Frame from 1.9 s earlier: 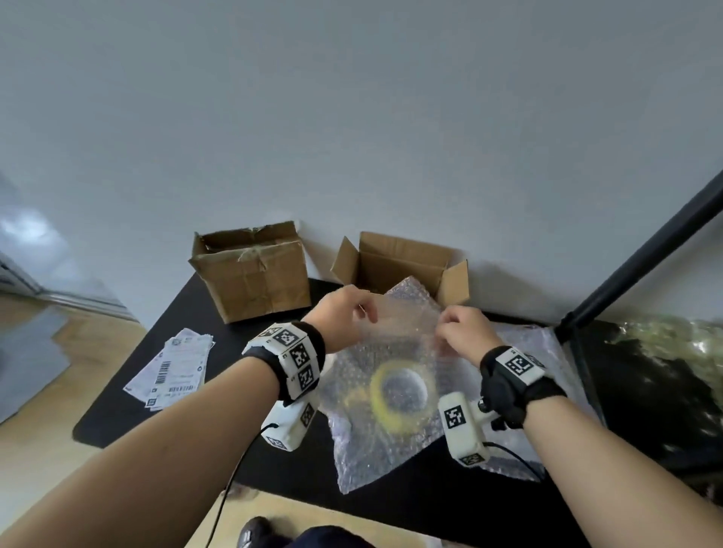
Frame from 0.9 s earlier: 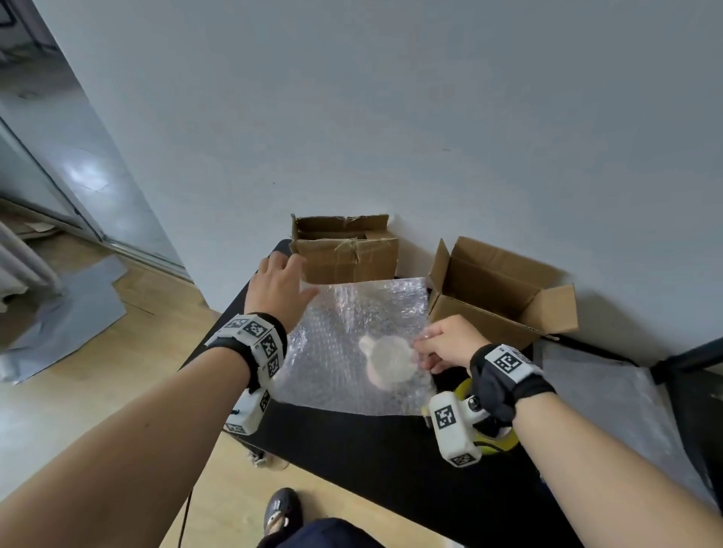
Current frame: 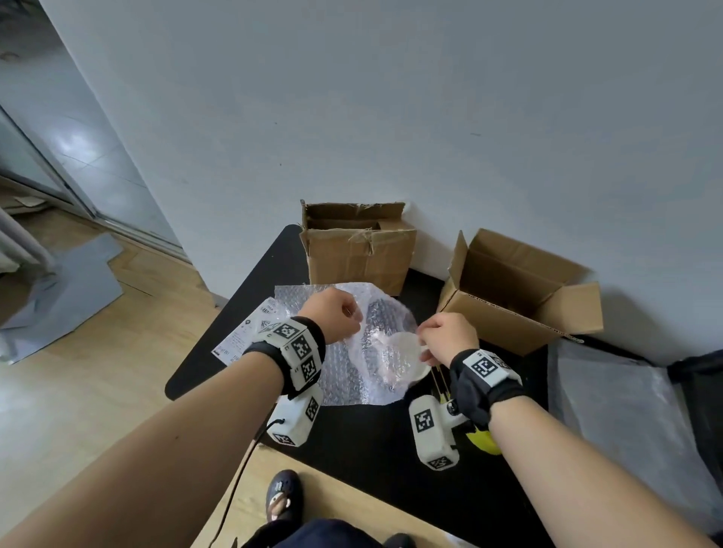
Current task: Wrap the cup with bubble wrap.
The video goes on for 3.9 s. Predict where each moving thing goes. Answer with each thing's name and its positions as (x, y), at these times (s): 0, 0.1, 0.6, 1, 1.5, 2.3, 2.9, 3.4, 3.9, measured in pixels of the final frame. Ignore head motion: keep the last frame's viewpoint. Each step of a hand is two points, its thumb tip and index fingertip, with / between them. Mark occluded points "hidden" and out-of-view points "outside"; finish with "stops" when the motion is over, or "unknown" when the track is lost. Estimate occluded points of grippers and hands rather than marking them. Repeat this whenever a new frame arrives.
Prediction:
pale pink cup: (402, 358) (402, 358) (431, 332) (433, 329) (417, 351) (405, 319) (406, 302) (408, 323) (425, 297)
bubble wrap sheet: (350, 345) (346, 346) (361, 350) (382, 358) (382, 284) (375, 304) (389, 293) (390, 315) (392, 270)
left hand: (353, 322)/(353, 324) (351, 318)/(357, 321) (364, 313)/(367, 312) (389, 311)/(392, 309) (470, 301)/(467, 310) (349, 292)/(327, 298) (405, 294)/(380, 292) (390, 268)/(355, 280) (452, 303)/(423, 277)
right hand: (425, 331)/(416, 333) (424, 341)/(427, 336) (454, 332)/(455, 340) (461, 335)/(459, 343) (437, 326)/(437, 338) (427, 317)/(426, 317) (423, 302)/(422, 298) (415, 339)/(417, 332) (414, 302)/(411, 282)

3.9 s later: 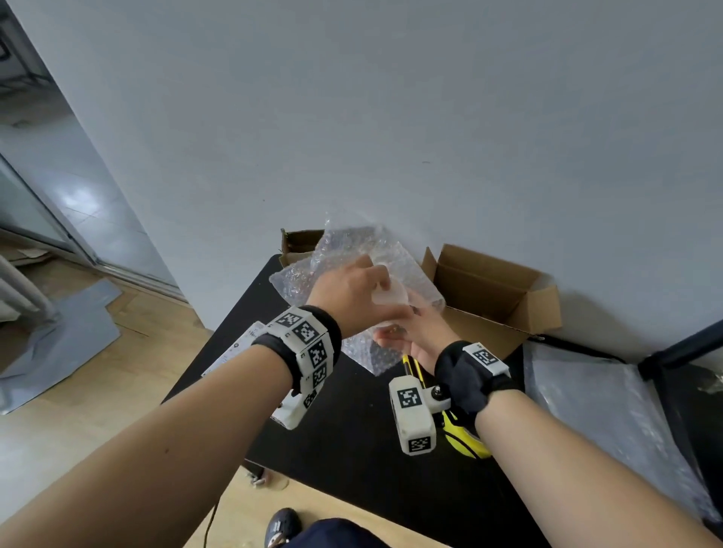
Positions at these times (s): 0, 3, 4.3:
pale pink cup: (387, 303) (359, 284) (374, 265)
bubble wrap sheet: (359, 282) (398, 290) (408, 235)
left hand: (411, 306)/(386, 286) (377, 263)/(364, 270) (366, 245)/(357, 241)
right hand: (382, 311)/(379, 294) (441, 296)/(425, 286) (421, 241)/(419, 244)

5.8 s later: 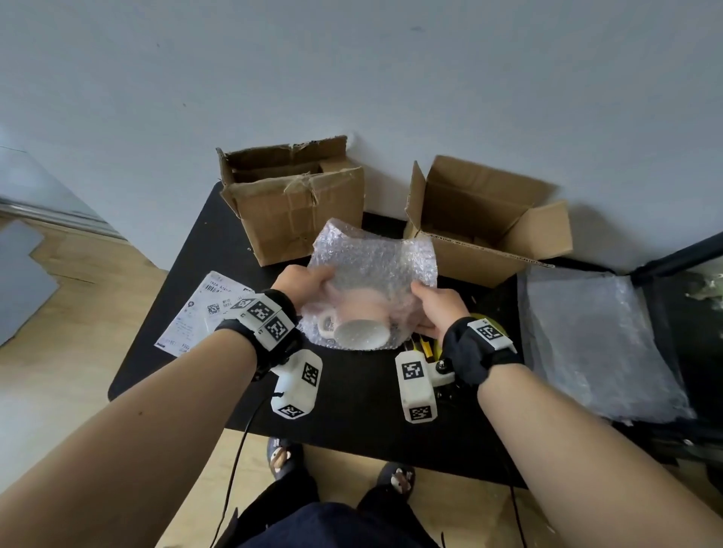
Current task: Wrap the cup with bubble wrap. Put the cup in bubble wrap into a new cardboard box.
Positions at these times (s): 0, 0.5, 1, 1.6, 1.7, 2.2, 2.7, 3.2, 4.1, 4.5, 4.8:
pale pink cup: (361, 320) (360, 323) (370, 325) (367, 325) (370, 311) (398, 282) (438, 255) (460, 210) (514, 174) (533, 178) (492, 211)
bubble wrap sheet: (369, 285) (356, 317) (368, 330) (371, 324) (374, 310) (396, 273) (429, 253) (446, 222) (498, 187) (531, 185) (493, 215)
left hand: (336, 270)/(333, 288) (322, 296)/(316, 298) (364, 347)/(370, 300) (353, 336)/(349, 310) (359, 321)/(352, 301) (383, 282)/(377, 269) (427, 255)/(402, 248) (394, 135)/(377, 157) (481, 109)/(447, 153) (515, 153)/(466, 170) (483, 195)/(445, 193)
right hand: (408, 284)/(405, 297) (405, 309)/(412, 314) (401, 309)/(410, 314) (423, 275)/(422, 278) (438, 285)/(426, 289) (459, 234)/(453, 246) (486, 203)/(446, 202) (482, 197)/(478, 199) (547, 164)/(543, 179) (557, 161)/(559, 189) (509, 200)/(520, 213)

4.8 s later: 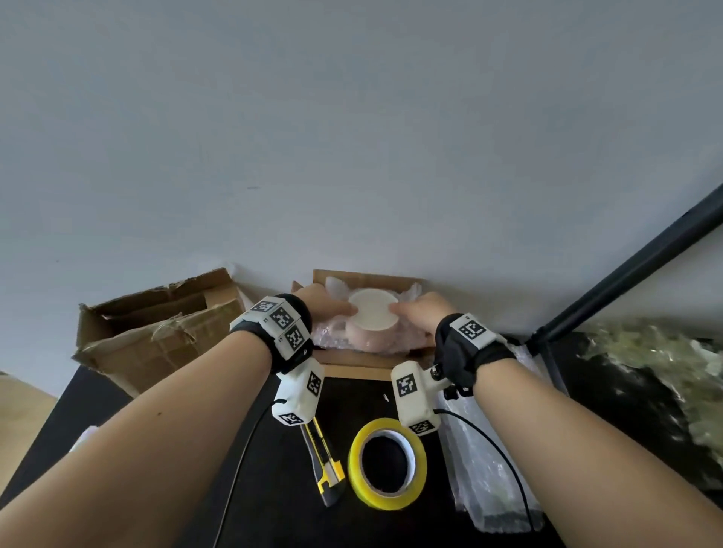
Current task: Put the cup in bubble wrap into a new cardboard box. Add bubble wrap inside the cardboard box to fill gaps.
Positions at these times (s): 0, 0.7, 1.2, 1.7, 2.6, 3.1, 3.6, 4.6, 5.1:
pale pink cup: (372, 318) (365, 337) (363, 338) (380, 394) stops
bubble wrap sheet: (371, 323) (368, 340) (362, 342) (380, 385) stops
new cardboard box: (367, 330) (367, 330) (367, 330) (367, 332) (386, 373) (382, 373) (385, 379) (372, 390) (382, 396)
yellow tape roll: (387, 463) (387, 463) (387, 463) (387, 463) (387, 463) (387, 463) (374, 475) (293, 495) (293, 495)
left hand: (358, 306)/(330, 303) (342, 321)/(338, 298) (341, 338)/(336, 335) (319, 319)/(324, 299) (313, 349)/(320, 322) (318, 345)/(312, 329) (312, 376)/(324, 341) (293, 393)/(317, 355) (381, 337)/(386, 336)
right hand: (387, 303)/(405, 310) (404, 315)/(403, 308) (387, 340)/(378, 334) (408, 350)/(414, 343) (444, 395)/(451, 392) (471, 357)/(463, 377) (407, 473)/(405, 468) (455, 396)/(455, 364) (513, 381)/(507, 379)

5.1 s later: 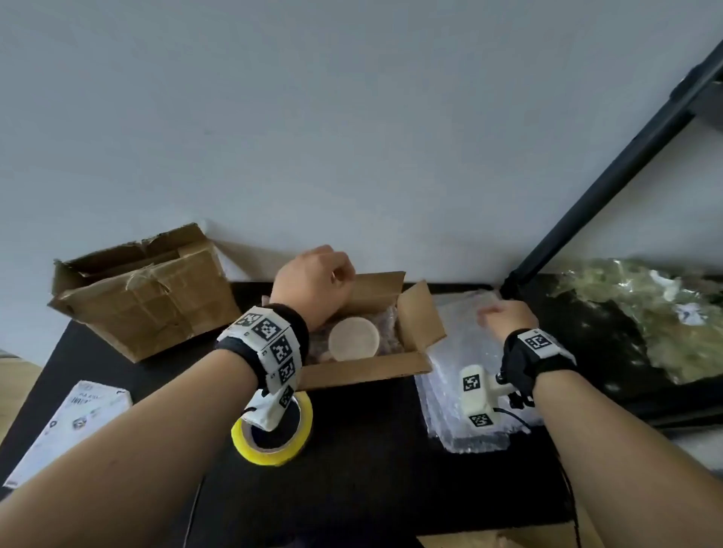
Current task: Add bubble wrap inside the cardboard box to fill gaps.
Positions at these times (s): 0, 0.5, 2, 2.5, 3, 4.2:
bubble wrap sheet: (465, 364) (470, 361) (355, 289) (339, 251) (333, 250) (341, 320)
left hand: (345, 274)/(351, 273) (372, 309)/(374, 289) (277, 277)/(301, 269) (260, 251)/(279, 242) (248, 248)/(265, 238) (312, 351)/(317, 304)
right hand: (480, 317)/(475, 316) (465, 355)/(462, 350) (417, 299)/(446, 280) (404, 261)/(428, 239) (402, 299)/(400, 280) (393, 320)/(369, 318)

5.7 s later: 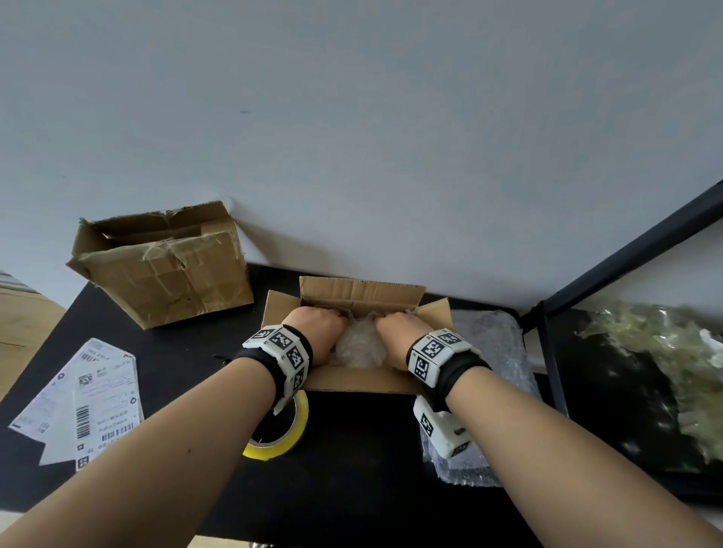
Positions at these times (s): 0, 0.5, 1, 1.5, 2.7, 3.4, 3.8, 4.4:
bubble wrap sheet: (360, 342) (361, 351) (356, 330) (361, 337) (368, 340) (440, 416) stops
new cardboard box: (359, 337) (359, 337) (359, 337) (359, 337) (359, 337) (379, 340) (372, 332) (346, 325)
left hand: (340, 341)/(346, 325) (328, 339)/(333, 326) (336, 338)/(339, 324) (343, 349)/(340, 339) (364, 369)/(354, 325) (395, 327)/(395, 290) (413, 374)/(432, 303) (345, 366)/(362, 271)
right hand: (382, 348)/(376, 329) (402, 334)/(396, 332) (389, 332)/(377, 319) (387, 340)/(384, 339) (370, 369)/(375, 329) (462, 298)/(451, 293) (450, 350)/(443, 344) (391, 330)/(401, 263)

